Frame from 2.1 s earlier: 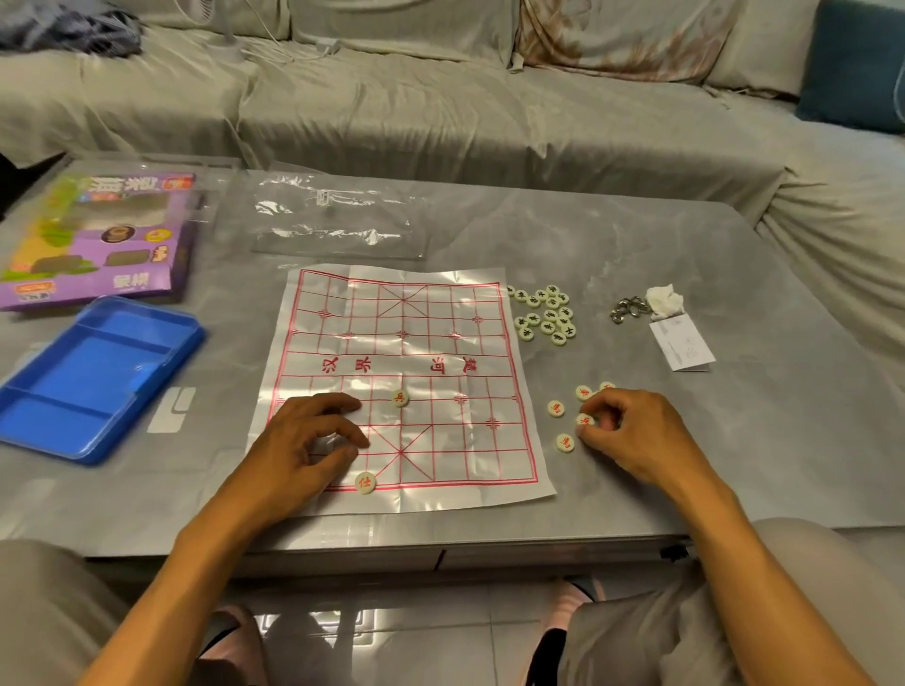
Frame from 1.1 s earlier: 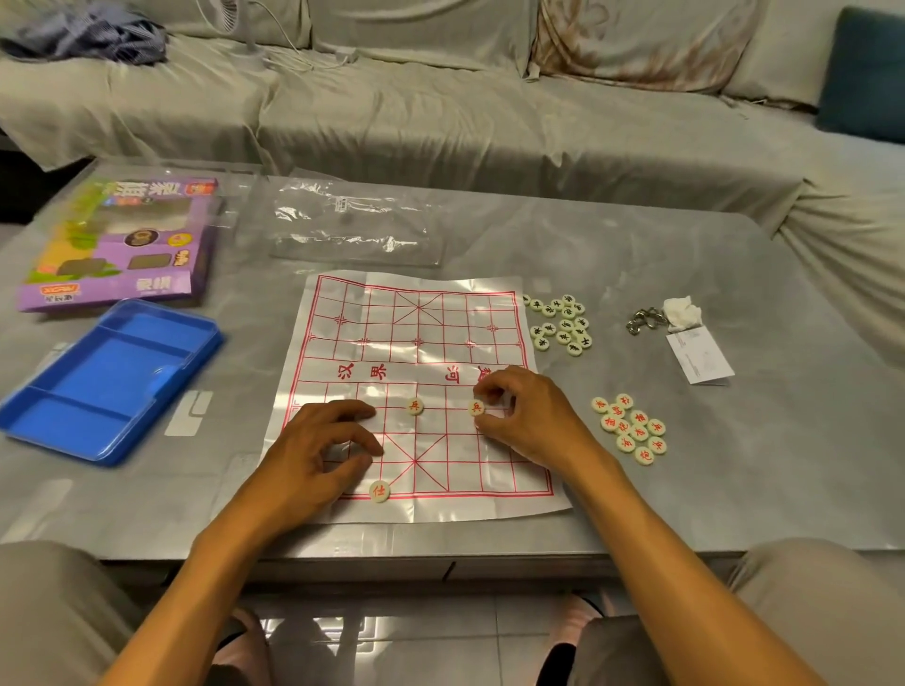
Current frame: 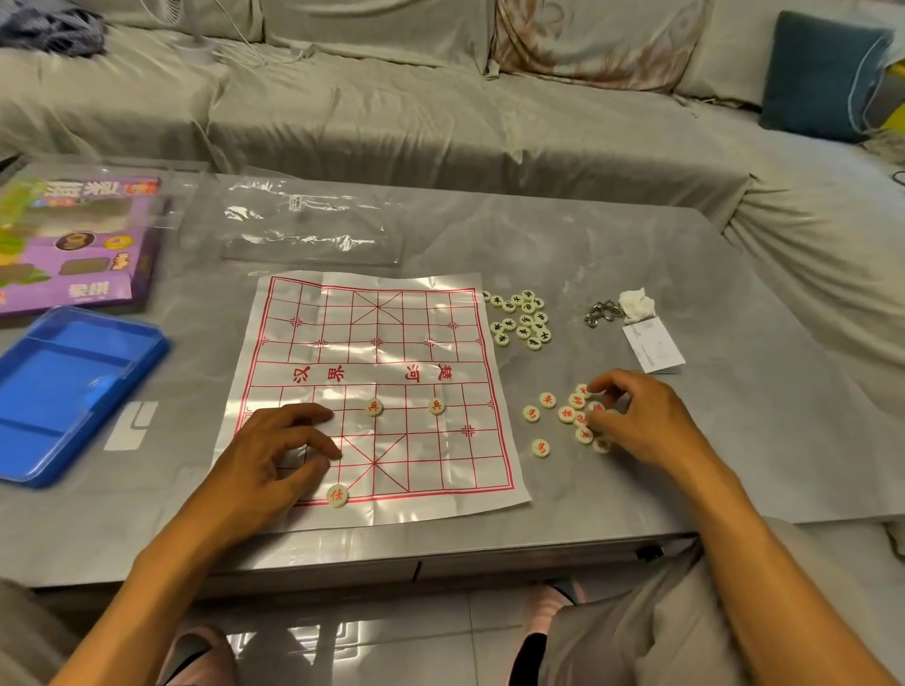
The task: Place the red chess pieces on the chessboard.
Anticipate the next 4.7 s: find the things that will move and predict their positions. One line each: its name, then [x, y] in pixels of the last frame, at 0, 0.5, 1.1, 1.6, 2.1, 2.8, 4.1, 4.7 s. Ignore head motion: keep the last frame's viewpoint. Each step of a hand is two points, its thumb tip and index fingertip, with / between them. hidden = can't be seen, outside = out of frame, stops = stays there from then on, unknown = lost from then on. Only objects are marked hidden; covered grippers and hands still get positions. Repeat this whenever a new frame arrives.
round chess piece with red character: hidden hidden [569, 399] [391, 491] [376, 492] stops
right hand: [584, 415]/[585, 391] [591, 403]/[579, 395] [562, 398]/[568, 395] [389, 499]/[373, 454] [372, 498]/[365, 450] [476, 456]/[467, 424] [623, 434]/[625, 412] [601, 434]/[603, 417]

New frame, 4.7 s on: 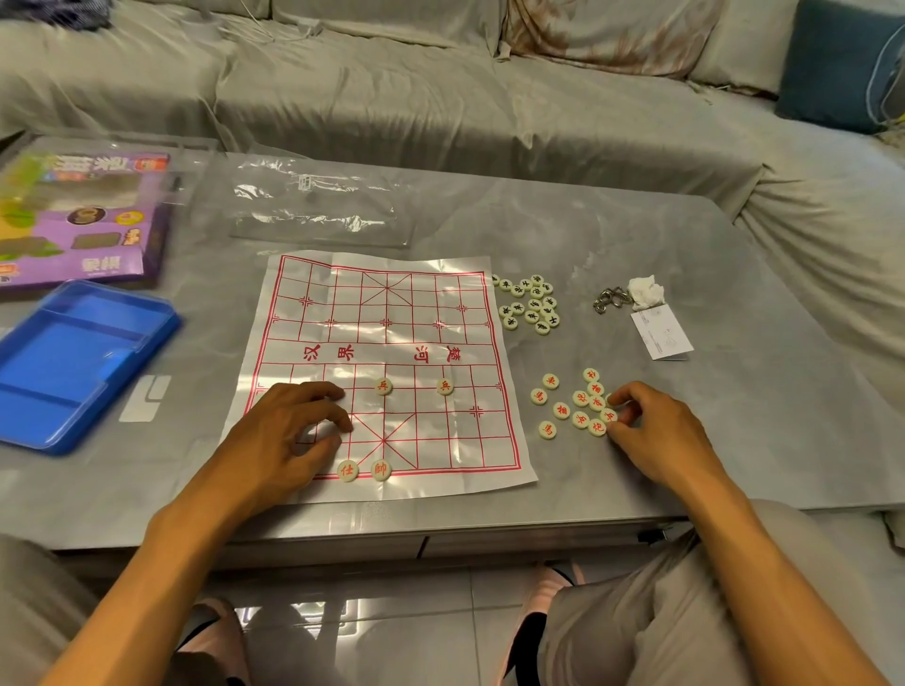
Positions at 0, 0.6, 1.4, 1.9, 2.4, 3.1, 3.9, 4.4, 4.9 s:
round chess piece with red character: hidden hidden hidden hidden hidden hidden [582, 437] [505, 392] [432, 413]
left hand: [339, 435]/[351, 427] [339, 433]/[350, 428] [340, 433]/[351, 426] [338, 432]/[352, 426] [339, 431]/[351, 425] [343, 437]/[350, 433] [344, 435]/[346, 433] [356, 425]/[353, 419] [405, 418]/[407, 408]
right hand: [606, 417]/[608, 400] [586, 412]/[595, 409] [493, 385]/[502, 381] [538, 396]/[556, 378] [542, 390]/[559, 380] [548, 397]/[550, 395] [574, 430]/[579, 415] [498, 402]/[495, 387] [550, 426]/[549, 415]

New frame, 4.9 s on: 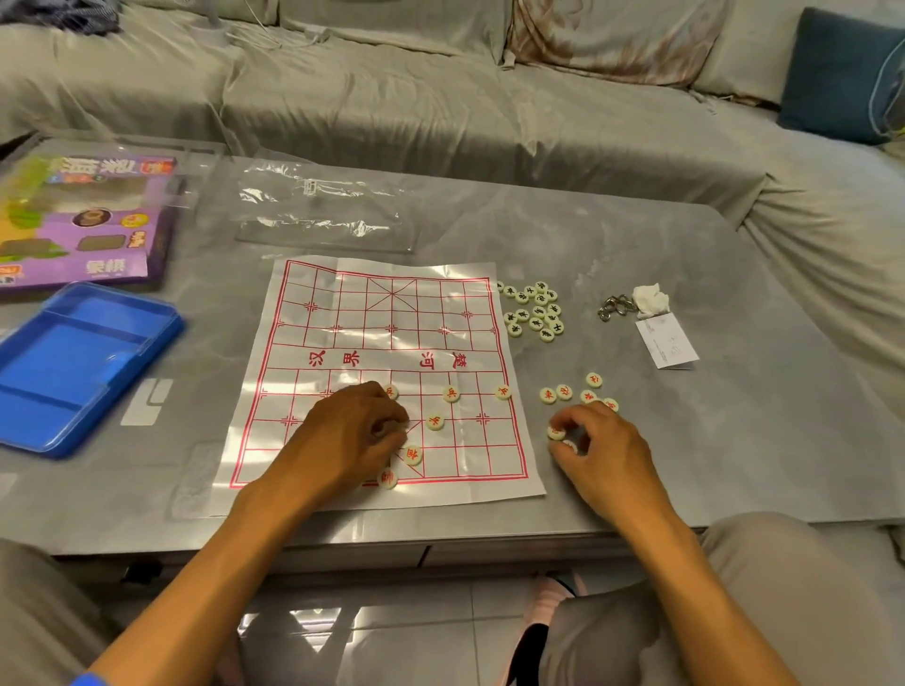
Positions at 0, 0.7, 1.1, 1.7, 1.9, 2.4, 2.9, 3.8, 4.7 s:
round chess piece with red character: [396, 431] [376, 421] stops
round chess piece with red character: [557, 431] [447, 441] stops
left hand: [408, 424]/[410, 414] [360, 398]/[365, 389] [353, 417]/[354, 406] [337, 418]/[343, 410] [342, 423]/[348, 413] [341, 420]/[345, 417] [341, 424]/[346, 417] [343, 421]/[345, 417] [345, 417]/[347, 412]
right hand: [553, 433]/[552, 422] [521, 421]/[525, 397] [574, 405]/[579, 384] [601, 405]/[595, 393] [589, 402]/[585, 394] [552, 392]/[545, 371] [541, 395]/[529, 390] [571, 386]/[559, 374] [491, 380]/[488, 377]

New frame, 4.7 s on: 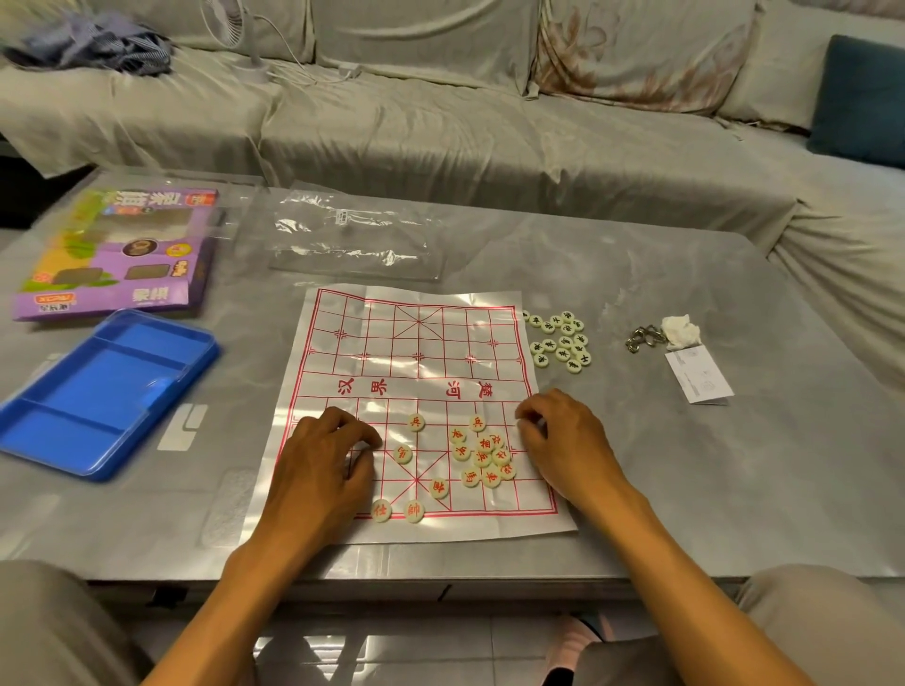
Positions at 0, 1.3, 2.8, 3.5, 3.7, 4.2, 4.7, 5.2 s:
round chess piece with black character: hidden hidden hidden hidden hidden [485, 330] [461, 347] [461, 347]
right hand: [517, 414]/[515, 410] [569, 351]/[557, 339] [523, 356]/[514, 337] [526, 347]/[526, 342] [547, 350]/[541, 344] [485, 335]/[478, 324] [574, 350]/[563, 349] [467, 353]/[461, 347]

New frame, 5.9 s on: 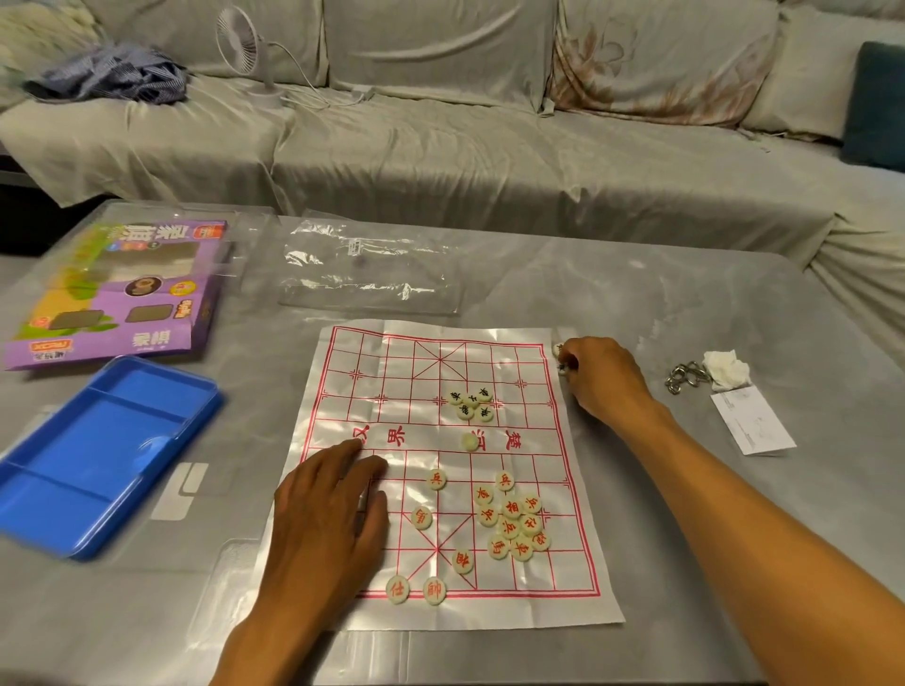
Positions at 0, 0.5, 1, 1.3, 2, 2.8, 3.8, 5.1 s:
round chess piece with black character: hidden hidden [435, 428] [435, 428] [435, 428] [435, 428] [433, 426] [439, 410]
round chess piece with black character: hidden hidden [457, 374] [457, 374] [459, 366] [474, 365] stops
right hand: [566, 366]/[567, 371] [518, 369]/[513, 355] [558, 376]/[556, 380] [546, 373]/[550, 369] [461, 363]/[467, 367] [460, 447]/[467, 437] [426, 426]/[454, 428] [621, 381]/[617, 379]

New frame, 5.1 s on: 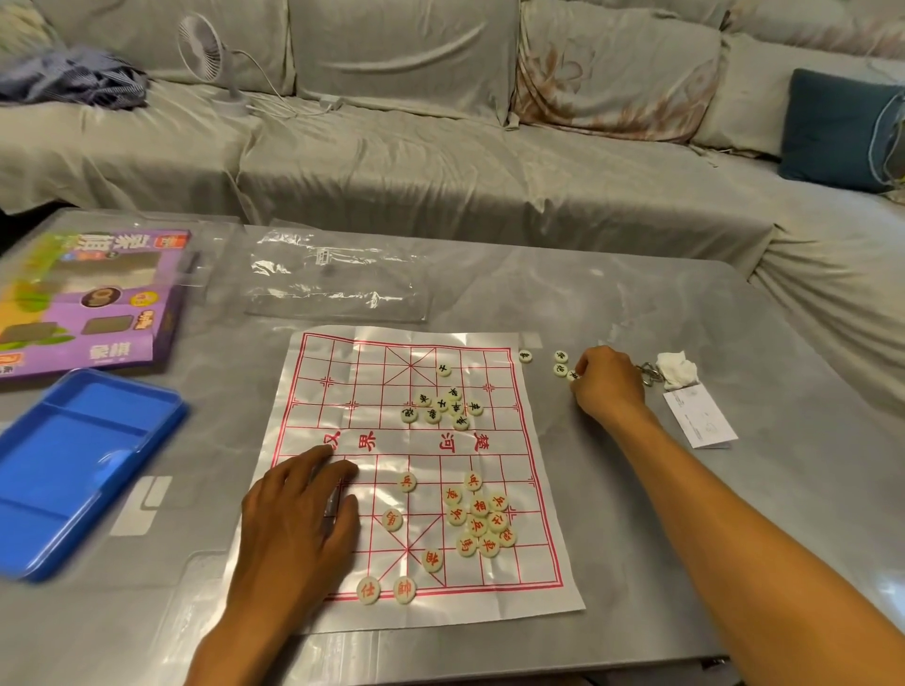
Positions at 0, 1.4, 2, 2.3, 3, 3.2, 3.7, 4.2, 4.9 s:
round chess piece with black character: hidden hidden hidden hidden hidden hidden [575, 387] [440, 382] [405, 399]
right hand: [583, 382]/[579, 381] [556, 365]/[554, 362] [468, 377]/[479, 385] [520, 360]/[519, 354] [555, 355]/[550, 344] [563, 364]/[552, 362] [574, 387]/[572, 378] [437, 384]/[437, 375] [597, 368]/[590, 355]

